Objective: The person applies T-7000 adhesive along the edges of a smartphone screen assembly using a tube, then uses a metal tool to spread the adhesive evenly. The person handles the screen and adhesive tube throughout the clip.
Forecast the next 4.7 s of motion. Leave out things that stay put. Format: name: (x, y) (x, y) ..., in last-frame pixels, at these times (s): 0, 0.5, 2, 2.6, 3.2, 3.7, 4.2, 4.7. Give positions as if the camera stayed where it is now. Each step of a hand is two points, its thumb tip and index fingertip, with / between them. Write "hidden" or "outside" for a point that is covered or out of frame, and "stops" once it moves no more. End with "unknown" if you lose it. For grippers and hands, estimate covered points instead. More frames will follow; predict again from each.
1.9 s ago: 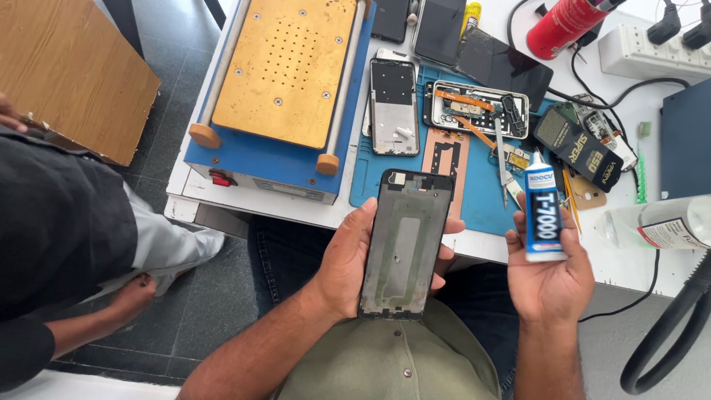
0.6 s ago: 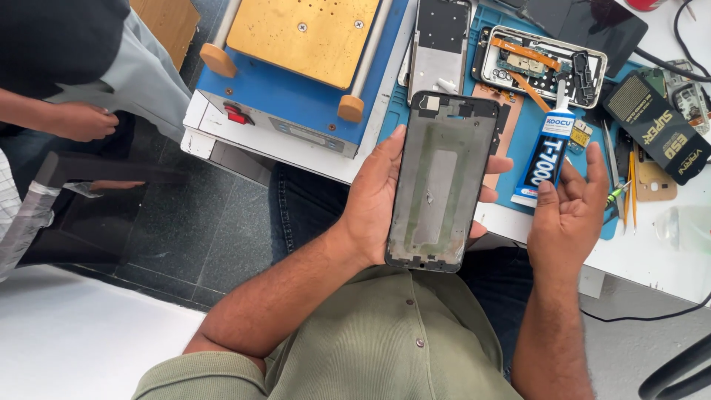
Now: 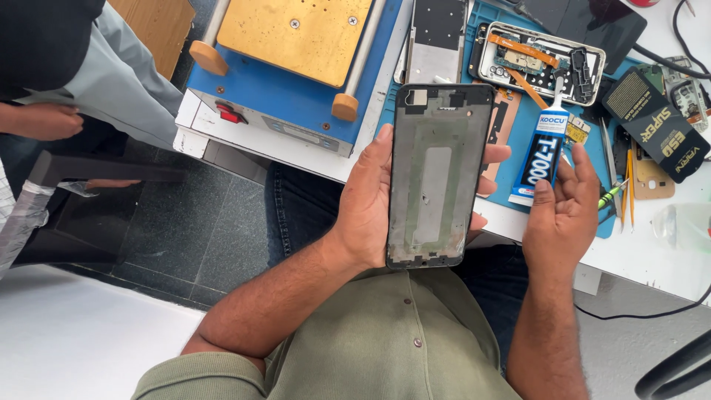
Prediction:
black smartphone screen frame: (438, 176) (448, 126) (502, 105) (503, 105) (498, 111) stops
flat metal tool: (558, 94) (558, 94) (581, 143) (579, 144) (577, 146) (579, 158) (576, 164) (573, 170)
left hand: (382, 129)/(465, 134) (414, 75)/(493, 77) (462, 68)/(532, 74) (465, 67)/(535, 72) (467, 68)/(533, 71) (460, 70)/(531, 72) stops
right hand: (542, 183)/(578, 150) (571, 187)/(594, 164) (502, 192)/(527, 176) (501, 181)/(523, 169) (493, 188)/(511, 175) (488, 191)/(502, 180) (486, 191)/(500, 182) (481, 193)/(495, 183)

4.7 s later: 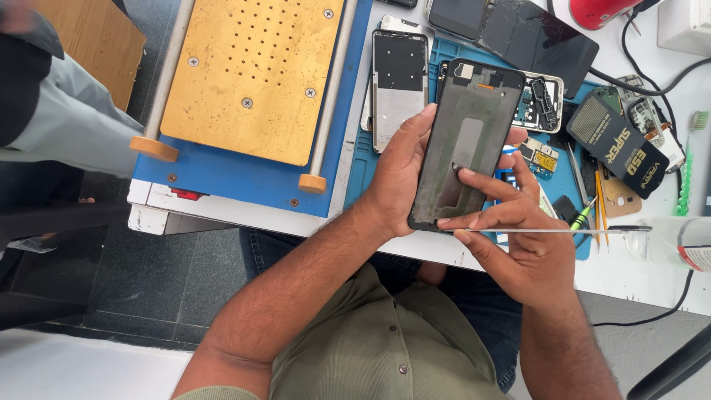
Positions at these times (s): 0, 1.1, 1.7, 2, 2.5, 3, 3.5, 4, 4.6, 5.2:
black smartphone screen frame: (467, 147) (466, 148) (466, 150) (464, 151) (453, 151) (446, 154) (443, 157) (443, 166) (439, 188) (430, 198)
flat metal tool: (551, 231) (550, 231) (549, 233) (566, 232) (680, 197) (572, 164) (550, 171) stops
left hand: (427, 109)/(495, 107) (428, 112)/(496, 114) (428, 112)/(501, 111) (427, 113)/(497, 112) (419, 110)/(488, 107) (416, 112)/(483, 114) (414, 112)/(482, 115) (413, 120)/(482, 124) (414, 139)/(475, 149) (408, 148)/(472, 159)
right hand: (460, 231)/(474, 223) (463, 233)/(477, 226) (461, 233)/(475, 229) (487, 232)/(505, 230) (635, 188)/(616, 205) (560, 172)/(563, 193) (558, 167)/(557, 186) (558, 219)/(557, 224) (557, 225)/(555, 222) (547, 232)/(539, 232)

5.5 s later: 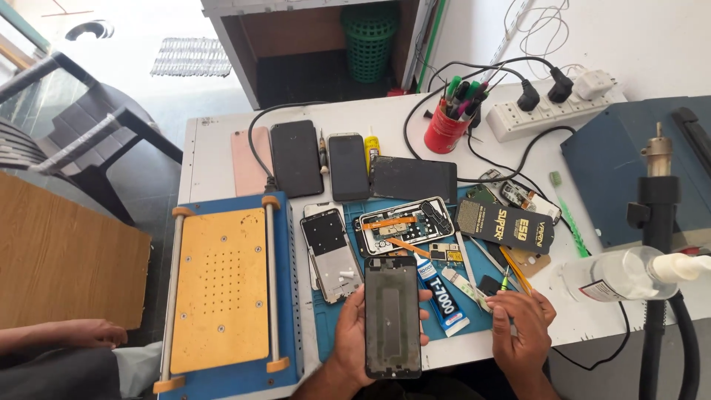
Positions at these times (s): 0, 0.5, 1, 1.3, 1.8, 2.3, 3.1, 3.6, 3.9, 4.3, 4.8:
black smartphone screen frame: (392, 317) (386, 309) (386, 306) (388, 306) (387, 303) (387, 305) (378, 304) (372, 318) (375, 324) stops
left hand: (361, 286)/(408, 277) (356, 279)/(403, 271) (356, 278)/(404, 268) (356, 276)/(404, 268) (357, 275)/(404, 266) (355, 278)/(403, 268) (346, 280)/(393, 268) (340, 292)/(387, 279) (343, 295)/(391, 284) stops

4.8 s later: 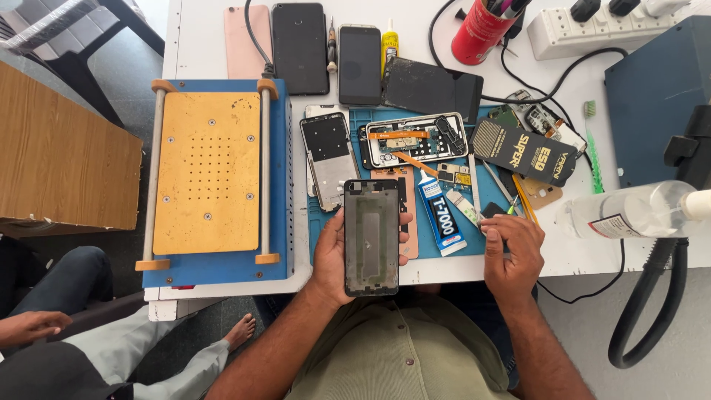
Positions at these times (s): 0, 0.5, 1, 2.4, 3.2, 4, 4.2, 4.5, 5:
black smartphone screen frame: (371, 237) (373, 235) (371, 233) (372, 240) (368, 251) (367, 247) stops
blue T-7000 adhesive tube: (442, 217) (442, 217) (438, 206) (437, 223) (408, 245) stops
green screwdriver: (511, 209) (511, 209) (511, 209) (511, 209) (511, 209) (503, 243) (505, 242) (508, 207) (505, 197)
right hand: (490, 226)/(484, 229) (486, 226)/(484, 224) (428, 217)/(448, 177) (422, 238)/(450, 203) (510, 215)/(512, 199) (501, 211)/(517, 190) (496, 214)/(515, 187) (494, 211)/(505, 182) (496, 198)/(505, 168)

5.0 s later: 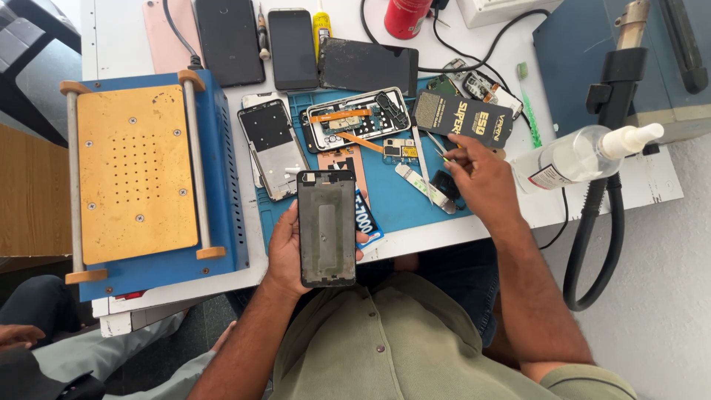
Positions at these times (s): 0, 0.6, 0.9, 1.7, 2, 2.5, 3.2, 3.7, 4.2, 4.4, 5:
black smartphone screen frame: (328, 228) (326, 227) (326, 227) (327, 227) (328, 227) (320, 253) (313, 252) (321, 258) stops
blue T-7000 adhesive tube: (363, 217) (362, 217) (362, 216) (364, 216) (365, 216) (358, 244) (350, 244) (357, 250) stops
small white tube cap: (292, 170) (292, 170) (292, 170) (292, 170) (292, 170) (292, 170) (297, 163) (336, 171) (335, 182) stops
left hand: (292, 203)/(341, 195) (291, 201)/(340, 193) (290, 202)/(339, 193) (292, 201)/(340, 193) (295, 201)/(344, 194) (287, 216)/(340, 208) (281, 223)/(331, 219) (292, 227)/(341, 227) stops
right hand: (448, 166)/(452, 136) (457, 188)/(458, 160) (456, 191)/(453, 162) (446, 198)/(461, 165) (422, 204)/(428, 176) (389, 191)/(384, 174) (304, 163)/(302, 157) (345, 164)/(336, 159) (341, 175)/(333, 170) (342, 176)/(334, 173) (342, 182)/(330, 177)

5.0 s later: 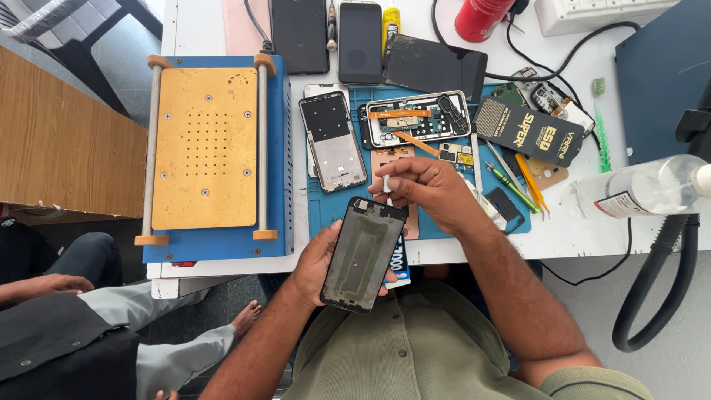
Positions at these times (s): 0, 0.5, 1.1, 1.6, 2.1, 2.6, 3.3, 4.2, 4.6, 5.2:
black smartphone screen frame: (363, 254) (362, 250) (365, 250) (363, 248) (359, 243) (370, 237) (373, 228) (368, 219) (368, 212) (371, 208)
blue T-7000 adhesive tube: (399, 254) (397, 249) (399, 249) (399, 248) (396, 242) (411, 232) (547, 88) (554, 97) stops
small white tube cap: (387, 184) (386, 192) (383, 190) (385, 188) (386, 183) hidden hidden (565, 52) stops
left hand: (334, 220)/(383, 228) (334, 216)/(382, 223) (338, 214)/(386, 221) (337, 213)/(386, 220) (331, 211)/(381, 214) (340, 203)/(393, 205) (345, 193)/(398, 191) (338, 187)/(390, 182) (336, 179)/(389, 177) (342, 177)/(393, 174)
right hand: (392, 182)/(380, 175) (392, 191)/(381, 185) (389, 189)/(378, 170) (388, 190)/(379, 181) (402, 193)/(396, 165) (422, 247)/(431, 198) (548, 107)/(571, 77) (430, 238)/(430, 231) (422, 230)/(421, 222) (424, 225)/(423, 218)

